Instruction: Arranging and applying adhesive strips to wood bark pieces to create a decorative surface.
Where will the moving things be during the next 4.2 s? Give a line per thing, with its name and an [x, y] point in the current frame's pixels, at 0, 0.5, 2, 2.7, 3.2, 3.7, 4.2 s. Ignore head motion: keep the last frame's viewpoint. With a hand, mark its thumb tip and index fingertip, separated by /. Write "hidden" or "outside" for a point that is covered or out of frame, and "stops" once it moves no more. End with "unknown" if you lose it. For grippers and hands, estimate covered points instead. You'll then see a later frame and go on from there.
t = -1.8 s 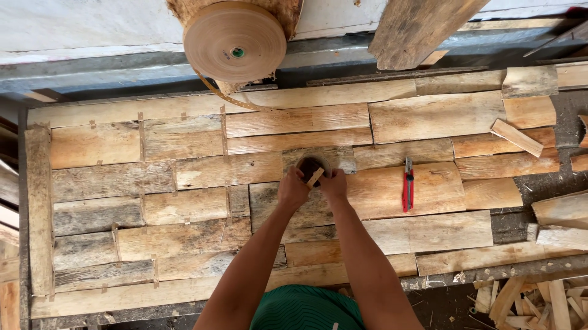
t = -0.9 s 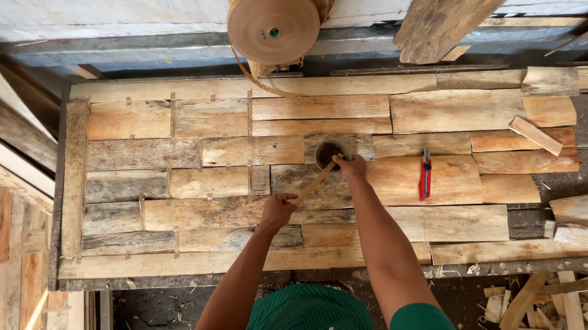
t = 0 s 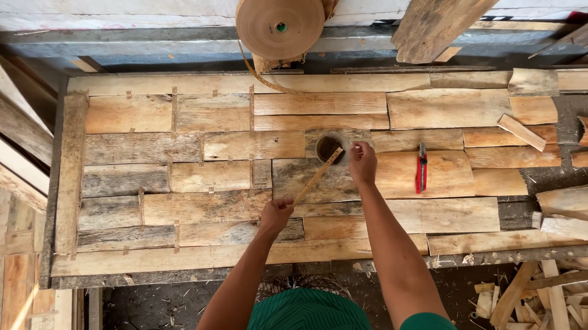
brown paper tape strip: [317, 177] [316, 178] [280, 205] stops
left hand: [292, 208]/[292, 203] [291, 209]/[292, 205] [268, 196]/[267, 176] [273, 203]/[269, 179] [271, 201]/[271, 178] [271, 204]/[270, 179] [281, 207]/[272, 180]
right hand: [350, 145]/[356, 143] [340, 149]/[344, 150] [284, 171]/[286, 171] [285, 168]/[286, 168] [284, 167]/[286, 168] [282, 166]/[283, 165] [280, 163]/[282, 163]

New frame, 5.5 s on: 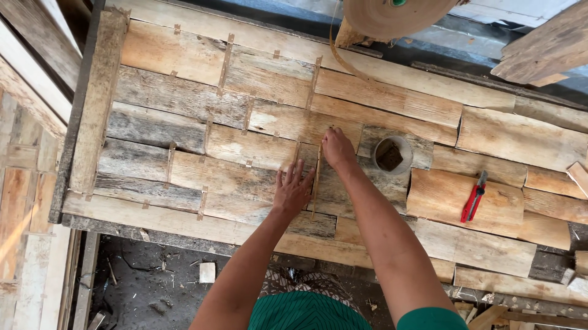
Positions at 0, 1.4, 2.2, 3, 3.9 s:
right hand: [323, 139]/[326, 140] [330, 144]/[336, 145] [320, 141]/[334, 149] [318, 148]/[336, 148] [315, 154]/[333, 149]

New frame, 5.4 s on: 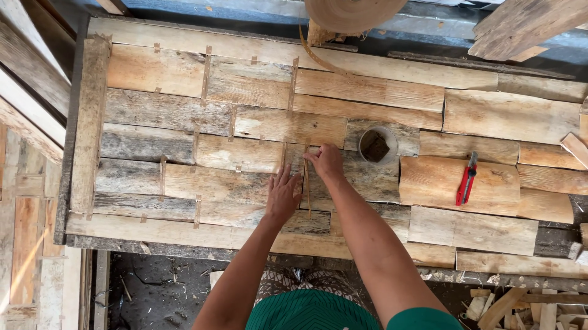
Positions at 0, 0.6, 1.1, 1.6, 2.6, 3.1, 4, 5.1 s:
left hand: [302, 196]/[298, 173] [301, 205]/[311, 210] [305, 210]/[303, 216] [301, 210]/[299, 216] [302, 207]/[300, 215] [302, 204]/[302, 214] [289, 194]/[297, 171] [289, 192]/[296, 170]
right hand: [302, 156]/[319, 162] [303, 154]/[319, 159] [302, 156]/[319, 160] [303, 157]/[320, 161] [301, 169]/[319, 156] [302, 171]/[318, 157] [303, 171]/[319, 161] [303, 182]/[317, 164]

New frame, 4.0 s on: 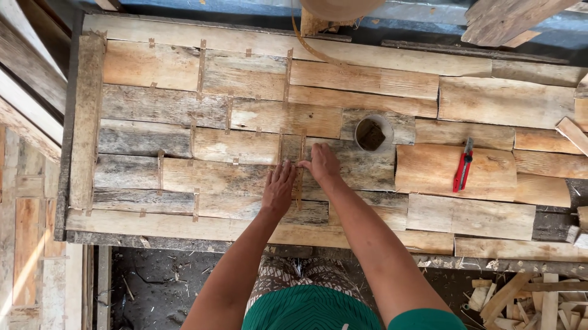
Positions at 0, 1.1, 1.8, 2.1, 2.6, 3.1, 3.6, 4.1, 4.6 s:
left hand: [286, 187]/[293, 164] [286, 186]/[293, 164] [286, 188]/[301, 167] [287, 187]/[301, 166] [284, 188]/[301, 168] [291, 202]/[300, 169] [291, 201]/[299, 168] [286, 192]/[299, 168] [281, 195]/[299, 168]
right hand: [300, 164]/[315, 154] [300, 175]/[313, 158] [298, 188]/[310, 158] [297, 192]/[309, 157] [299, 188]/[311, 166] [298, 192]/[310, 160] [297, 195]/[311, 162] [297, 193]/[310, 164] [303, 231]/[309, 209]

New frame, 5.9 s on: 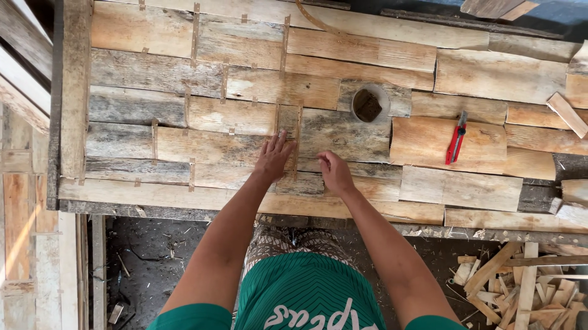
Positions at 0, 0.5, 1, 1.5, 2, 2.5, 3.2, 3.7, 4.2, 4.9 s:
right hand: [319, 161]/[317, 157] [312, 161]/[313, 158] [293, 158]/[306, 156] [295, 154]/[307, 153] [297, 159]/[307, 152] [298, 157]/[307, 152] [300, 160]/[307, 154] [302, 175]/[304, 167] [304, 176]/[303, 171] [307, 176]/[304, 171]

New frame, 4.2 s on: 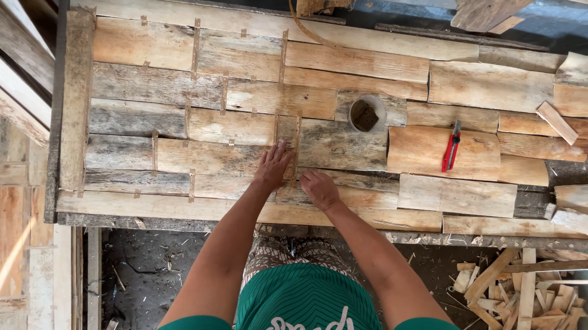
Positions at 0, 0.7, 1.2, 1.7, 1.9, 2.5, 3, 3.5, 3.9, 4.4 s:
right hand: [303, 185]/[302, 180] [307, 185]/[304, 180] [302, 165]/[304, 164] [299, 162]/[304, 160] [296, 160]/[305, 161] [291, 166]/[306, 163] [289, 172]/[306, 159] [289, 180]/[304, 155] stops

